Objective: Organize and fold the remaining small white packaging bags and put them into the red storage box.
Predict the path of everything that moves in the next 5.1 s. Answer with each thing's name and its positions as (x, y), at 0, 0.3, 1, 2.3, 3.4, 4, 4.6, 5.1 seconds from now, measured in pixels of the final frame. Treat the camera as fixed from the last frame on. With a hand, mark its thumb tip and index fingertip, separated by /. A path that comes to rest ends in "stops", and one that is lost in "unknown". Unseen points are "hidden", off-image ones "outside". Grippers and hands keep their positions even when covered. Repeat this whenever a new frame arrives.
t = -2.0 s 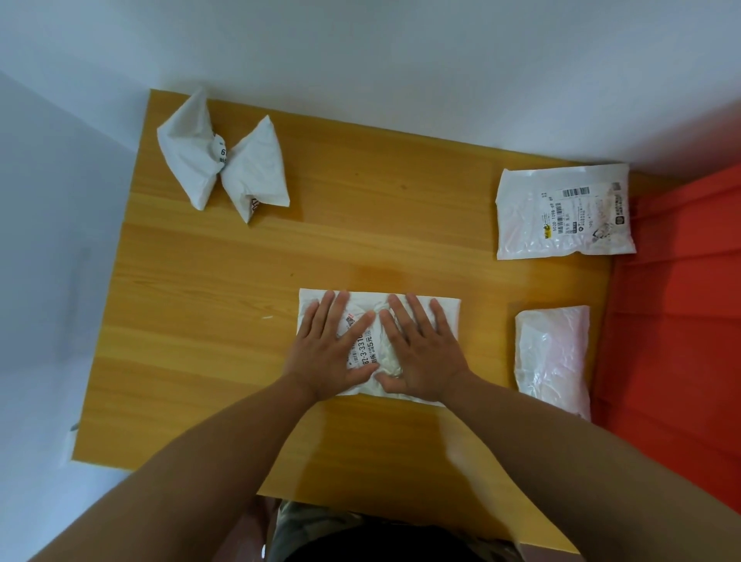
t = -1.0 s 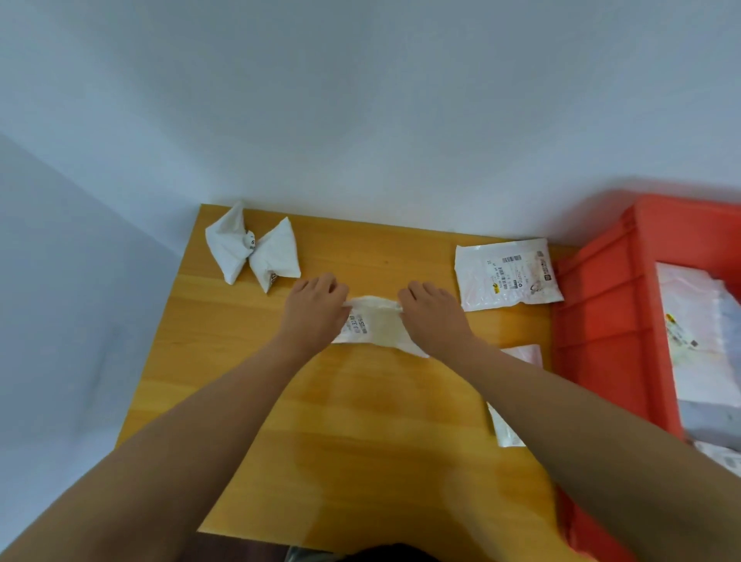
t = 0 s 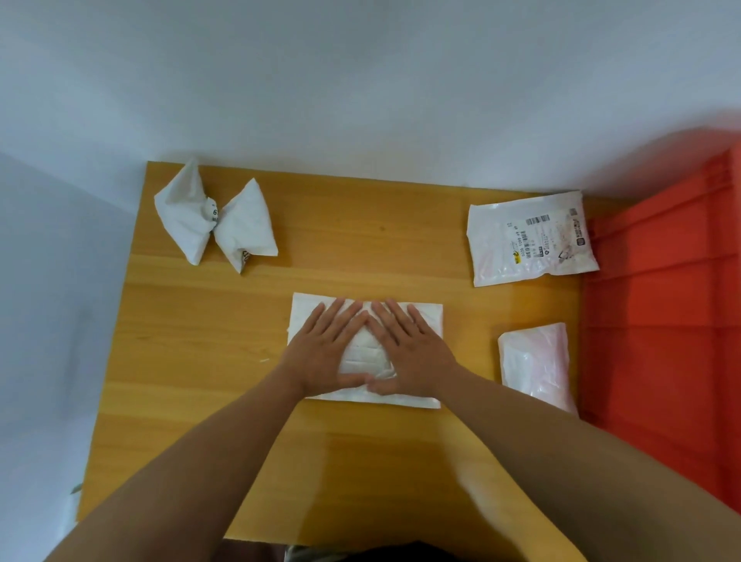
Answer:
large white mailer bag with red-marked label: (366, 350) (366, 350) (366, 351) (365, 353) (402, 376) (403, 394) (395, 380) (395, 378)
left hand: (371, 375)/(360, 311) (372, 371)/(359, 311) (367, 351)/(358, 311) (368, 356)/(347, 317) (371, 349)/(379, 325) (368, 403)/(343, 358) (386, 400)/(377, 361) (382, 395)/(372, 360)
right hand: (367, 384)/(372, 315) (366, 379)/(374, 314) (367, 361)/(374, 312) (372, 350)/(385, 295) (445, 367)/(478, 320) (435, 385)/(439, 367) (390, 405)/(405, 362) (391, 403)/(407, 362)

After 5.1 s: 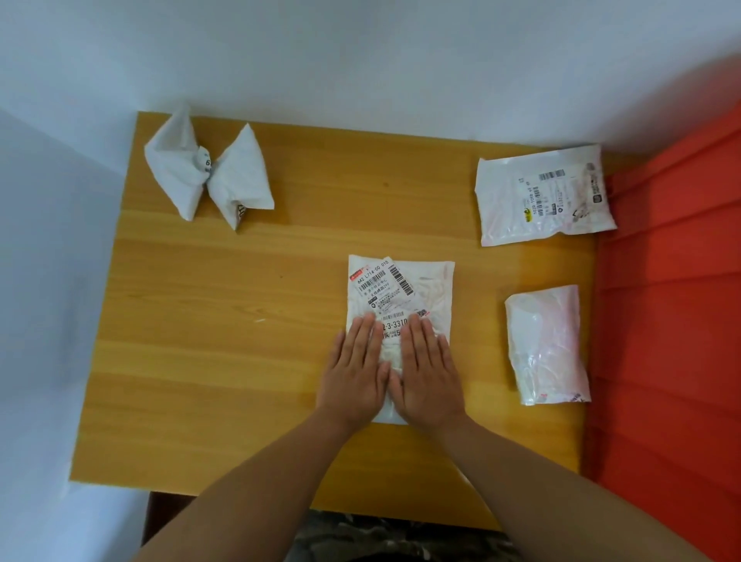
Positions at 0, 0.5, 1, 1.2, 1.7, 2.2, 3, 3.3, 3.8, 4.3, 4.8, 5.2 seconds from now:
large white mailer bag with red-marked label: (396, 340) (396, 342) (396, 345) (396, 344) (396, 341) (394, 342) (449, 275) (639, 228) outside outside (738, 227) outside
left hand: (382, 356)/(373, 321) (394, 284)/(384, 255) (393, 287)/(388, 255) (392, 291)/(378, 256) (384, 351)/(374, 319) (386, 351)/(376, 318) (429, 254)/(423, 246) outside outside outside outside (645, 220)/(653, 234)
right hand: (392, 366)/(409, 325) (405, 292)/(416, 258) (404, 293)/(411, 262) (407, 298)/(421, 262) (397, 359)/(410, 324) (398, 364)/(406, 324) (530, 299)/(528, 272) outside outside outside outside outside

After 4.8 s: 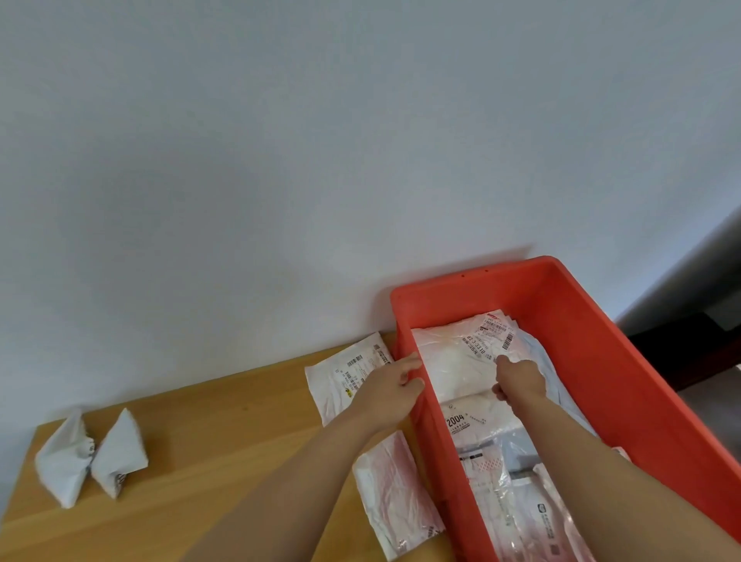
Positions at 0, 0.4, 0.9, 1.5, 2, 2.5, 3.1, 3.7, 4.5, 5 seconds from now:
large white mailer bag with red-marked label: (469, 353) (501, 347) stops
white mailer bag with yellow sticker: (347, 377) (347, 377) (343, 386) (270, 493) (264, 501) (265, 499) (263, 488) (255, 499) (259, 503) (259, 503)
left hand: (420, 375)/(426, 354) (353, 391)/(364, 396) (210, 502)/(223, 502) (252, 503)/(251, 467) (274, 505)/(263, 460) (273, 501)/(260, 457) (248, 486)/(233, 449) (237, 550)/(229, 532) (262, 503)/(250, 470) (263, 502)/(242, 469)
right hand: (504, 361)/(497, 379) (382, 308)/(379, 311) (284, 468)/(301, 432) (264, 527)/(270, 459) (256, 525)/(268, 461) (255, 527)/(268, 459) (271, 490)/(277, 442) (273, 538)/(278, 497) (260, 520)/(261, 460) (257, 530)/(259, 465)

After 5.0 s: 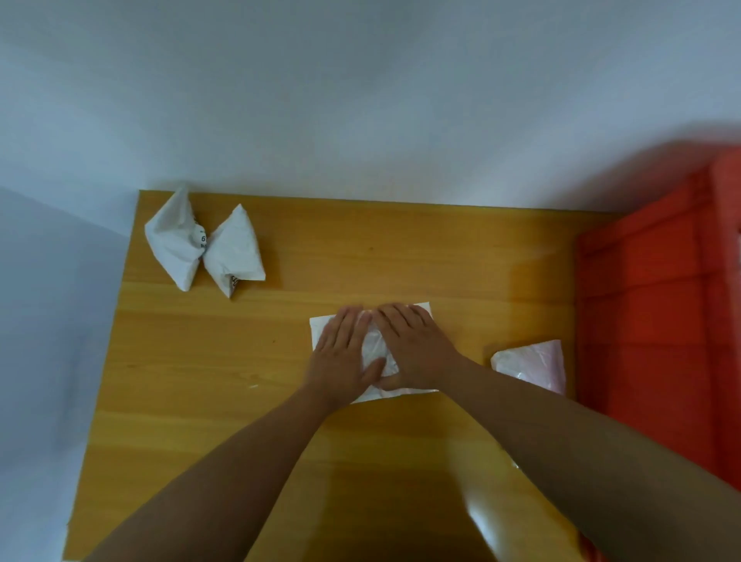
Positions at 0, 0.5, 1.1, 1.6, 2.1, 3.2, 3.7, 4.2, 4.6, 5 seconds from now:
white mailer bag with yellow sticker: (374, 352) (404, 340) outside outside outside stops
pinkish-white glossy mailer bag: (531, 373) (531, 373) (531, 373) (531, 373) (531, 373) (393, 365) (397, 368) (395, 371) (395, 367) (398, 383)
left hand: (383, 356)/(360, 313) (366, 303)/(321, 284) outside/(740, 212) (706, 269)/(701, 269) (606, 289)/(608, 293) (358, 377)/(350, 356) (396, 383)/(384, 347) (393, 375)/(382, 344) (389, 372)/(380, 349) (395, 383)/(383, 329)
right hand: (374, 379)/(379, 315) (411, 338)/(426, 305) outside outside outside (358, 403)/(391, 353) (380, 399)/(392, 350) (378, 397)/(391, 343) (375, 399)/(391, 346) (396, 409)/(415, 341)

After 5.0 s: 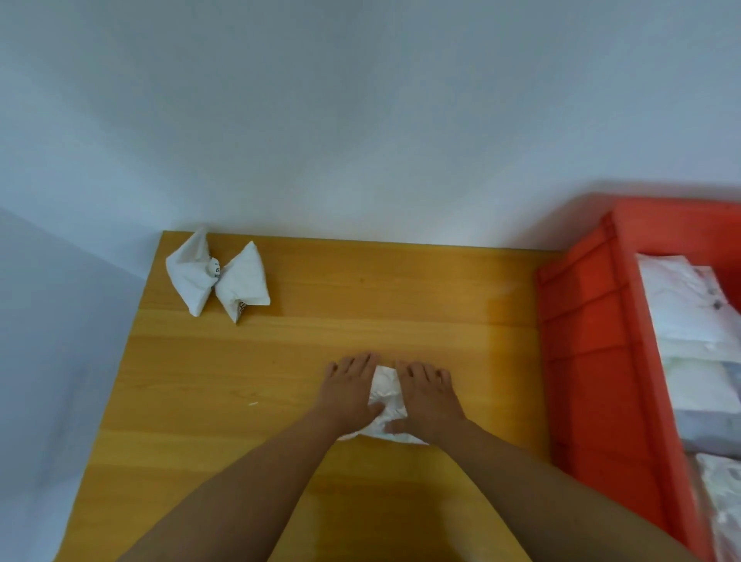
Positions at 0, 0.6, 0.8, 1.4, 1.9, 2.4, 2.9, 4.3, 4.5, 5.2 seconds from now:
pinkish-white glossy mailer bag: (387, 406) (381, 363) (380, 392) (381, 395) (381, 393) (386, 385) (651, 237) (675, 289) stops
small white mailer pouch: (242, 282) (242, 282) (242, 282) (242, 282) (242, 282) (242, 282) (242, 282) (244, 275) (274, 290) (347, 384)
left hand: (384, 398)/(372, 349) (358, 383)/(361, 363) (380, 413)/(362, 400) (381, 390)/(374, 365) (381, 385)/(376, 358) (374, 363)/(364, 358) (485, 193)/(494, 190) (279, 289)/(239, 259) (304, 302)/(280, 275) (354, 379)/(346, 359)
right hand: (384, 422)/(401, 360) (411, 395)/(401, 367) (387, 435)/(400, 407) (373, 413)/(387, 369) (375, 411)/(387, 366) (383, 386)/(404, 359) (716, 261)/(729, 239) (414, 274)/(417, 250) (369, 315)/(366, 300) (344, 363)/(356, 345)

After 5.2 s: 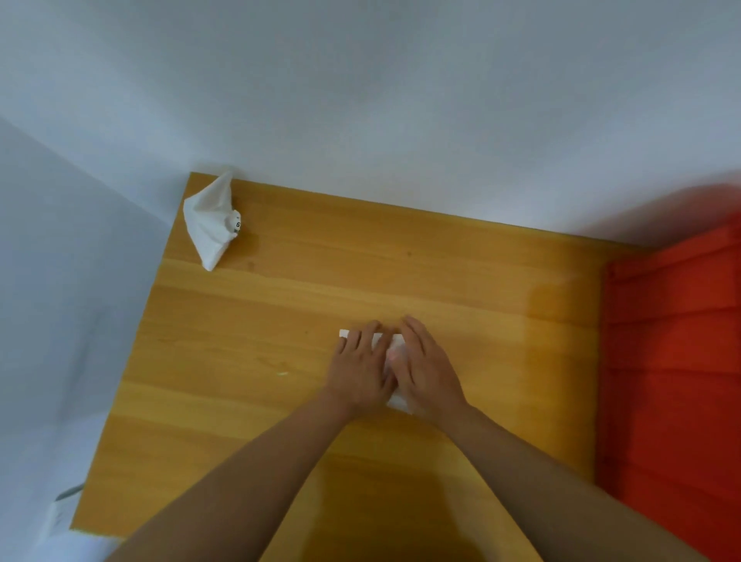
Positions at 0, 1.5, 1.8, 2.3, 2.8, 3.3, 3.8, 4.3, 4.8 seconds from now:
small white mailer pouch: (383, 366) (377, 375) (376, 375) (399, 374) (397, 380) (408, 355) outside outside outside
left hand: (394, 364)/(384, 339) (375, 361)/(367, 333) (375, 369)/(351, 335) (386, 397)/(379, 380) (399, 383)/(389, 349) (387, 338)/(356, 317) outside outside outside
right hand: (391, 348)/(398, 326) (384, 373)/(386, 339) (383, 378)/(402, 345) (412, 411)/(419, 386) (403, 396)/(409, 360) (444, 361)/(445, 352) outside outside outside

